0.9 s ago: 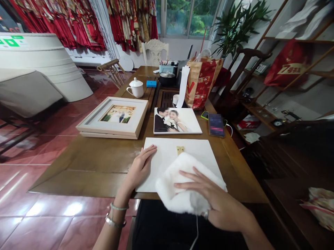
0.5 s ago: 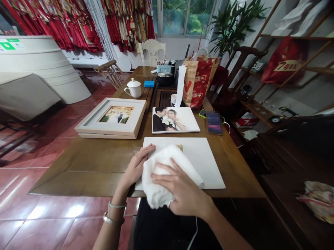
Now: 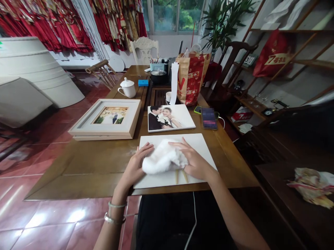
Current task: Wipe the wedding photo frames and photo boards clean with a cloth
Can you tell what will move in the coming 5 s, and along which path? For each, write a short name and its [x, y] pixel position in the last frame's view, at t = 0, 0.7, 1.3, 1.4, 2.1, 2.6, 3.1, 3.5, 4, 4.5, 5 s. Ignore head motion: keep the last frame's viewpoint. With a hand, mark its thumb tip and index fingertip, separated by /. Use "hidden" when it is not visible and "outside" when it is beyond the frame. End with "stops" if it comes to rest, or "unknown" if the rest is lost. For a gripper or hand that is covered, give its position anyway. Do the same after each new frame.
white folded cloth: [165, 157] [180, 140] [182, 138] [193, 138] [187, 143] [180, 183] [197, 141] [216, 188] [203, 140] [207, 171] [192, 139]
left hand: [152, 160]/[156, 149] [153, 158]/[156, 149] [152, 158]/[156, 148] [152, 158]/[156, 147] [148, 154]/[154, 147] stops
right hand: [181, 164]/[167, 161] [176, 153]/[164, 139] [178, 145]/[168, 138] [186, 145]/[177, 135] [190, 158]/[172, 146] [200, 207]/[165, 196] [196, 157]/[179, 140] [229, 214]/[197, 187] [200, 152]/[187, 136] [202, 194]/[186, 171] [180, 148]/[175, 133]

